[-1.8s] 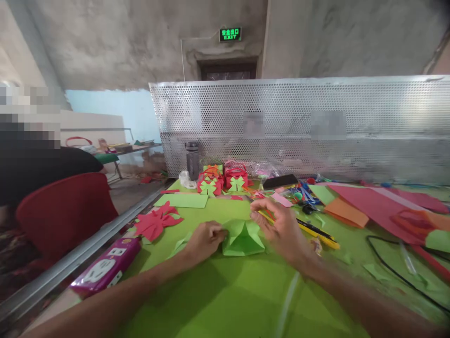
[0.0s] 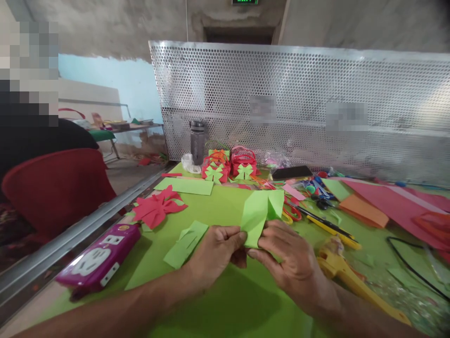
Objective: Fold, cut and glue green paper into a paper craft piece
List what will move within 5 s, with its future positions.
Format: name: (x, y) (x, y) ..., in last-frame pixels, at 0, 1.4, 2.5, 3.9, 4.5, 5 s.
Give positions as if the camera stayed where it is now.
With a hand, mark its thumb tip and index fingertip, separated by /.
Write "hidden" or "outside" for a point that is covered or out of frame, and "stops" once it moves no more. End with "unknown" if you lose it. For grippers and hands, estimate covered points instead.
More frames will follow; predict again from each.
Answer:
left hand: (251, 234)/(247, 254) (248, 243)/(255, 243) (252, 249)/(249, 221) (250, 237)/(240, 257) (254, 252)/(249, 264) (248, 252)/(250, 265)
right hand: (253, 246)/(260, 259) (258, 241)/(264, 250) (264, 239)/(263, 250) (262, 244)/(254, 253) (264, 239)/(259, 250) (258, 237)/(258, 249)

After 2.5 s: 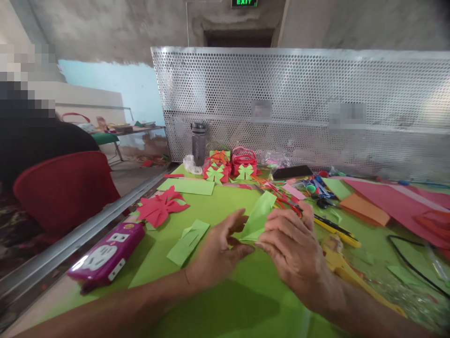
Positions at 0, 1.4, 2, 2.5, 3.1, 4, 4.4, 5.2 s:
folded green paper craft piece: (259, 220) (260, 216) (263, 215) (262, 218) (264, 213) (253, 202) (256, 218) (252, 230)
left hand: (252, 246)/(249, 219) (249, 234)/(241, 253) (253, 248)/(248, 260) (247, 249)/(250, 261) (249, 250)/(261, 244) (227, 213)/(221, 227) (235, 226)/(231, 237) (240, 234)/(245, 239)
right hand: (262, 235)/(262, 246) (260, 241)/(253, 249) (263, 236)/(259, 246) (257, 234)/(258, 245) (258, 228)/(264, 237) (261, 222)/(287, 179) (262, 224)/(267, 216) (270, 228)/(263, 231)

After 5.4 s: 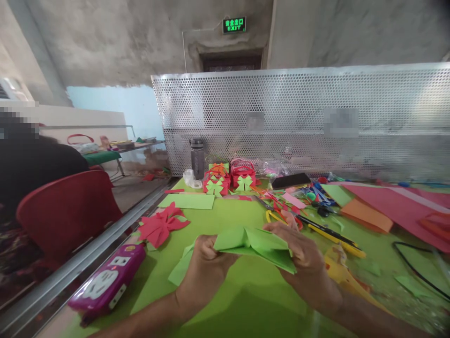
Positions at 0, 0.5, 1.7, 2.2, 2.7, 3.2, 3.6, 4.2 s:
folded green paper craft piece: (251, 244) (251, 239) (245, 232) (247, 236) (247, 236) (247, 237) (247, 237) (245, 240)
left hand: (245, 252)/(242, 263) (248, 252)/(245, 256) (238, 244)/(234, 246) (241, 248)/(239, 255) (247, 251)/(242, 257) (248, 254)/(245, 255) (248, 252)/(248, 250) (253, 253)/(254, 241)
right hand: (275, 243)/(264, 251) (263, 246)/(257, 236) (264, 240)/(257, 241) (258, 245)/(253, 248) (258, 250)/(258, 257) (258, 250)/(254, 258) (257, 253)/(252, 258) (259, 252)/(254, 239)

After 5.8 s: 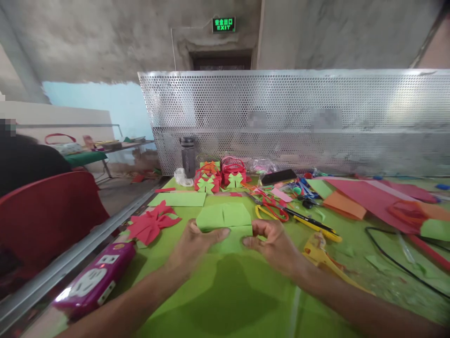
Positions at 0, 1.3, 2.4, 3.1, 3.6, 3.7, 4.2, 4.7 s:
folded green paper craft piece: (226, 225) (226, 227) (251, 215) (249, 208) (247, 213) (248, 221) (247, 197) (246, 205)
left hand: (227, 228)/(210, 230) (228, 227)/(217, 233) (248, 214)/(249, 229) (236, 205)/(239, 216) (236, 211)/(240, 224) (244, 217)/(246, 230) (241, 206)/(234, 195) (241, 208)/(241, 213)
right hand: (239, 240)/(242, 243) (243, 231)/(255, 242) (259, 218)/(259, 230) (262, 211)/(266, 221) (247, 223)/(250, 221) (250, 219)/(251, 231) (260, 200)/(251, 201) (251, 211)/(246, 205)

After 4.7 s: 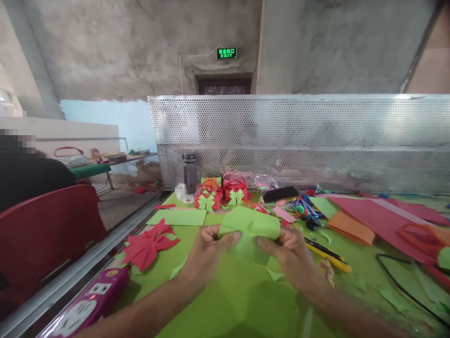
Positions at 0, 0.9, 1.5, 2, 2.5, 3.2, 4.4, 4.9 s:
folded green paper craft piece: (248, 232) (248, 259) (251, 249) (248, 260) (251, 267) (260, 251) (241, 241) (235, 257)
left hand: (243, 236)/(243, 240) (248, 252)/(250, 262) (239, 235)/(237, 242) (249, 254)/(242, 274) (255, 259)/(241, 278) (244, 252)/(238, 269) (233, 240)/(229, 237) (227, 252)/(222, 262)
right hand: (253, 240)/(248, 231) (262, 254)/(256, 269) (265, 241)/(265, 251) (252, 251)/(257, 262) (258, 253)/(267, 275) (266, 228)/(281, 246) (252, 245)/(255, 251) (249, 254)/(251, 264)

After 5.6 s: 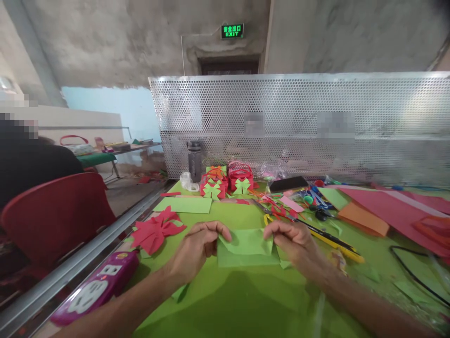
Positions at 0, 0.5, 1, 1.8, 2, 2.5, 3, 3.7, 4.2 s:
folded green paper craft piece: (246, 247) (246, 260) (247, 258) (247, 258) (250, 258) (249, 266) (249, 259) (250, 269) (247, 255)
left hand: (222, 234)/(228, 242) (239, 241)/(246, 247) (242, 244)/(243, 268) (238, 246)/(221, 267) (238, 245)/(218, 265) (249, 258)/(241, 280) (236, 249)/(239, 260) (248, 262)/(245, 283) (235, 242)/(229, 258)
right hand: (274, 236)/(265, 243) (270, 239)/(268, 250) (265, 240)/(261, 242) (261, 242)/(264, 254) (261, 240)/(267, 253) (254, 257)/(257, 270) (261, 249)/(268, 263) (253, 262)/(257, 276) (263, 241)/(264, 252)

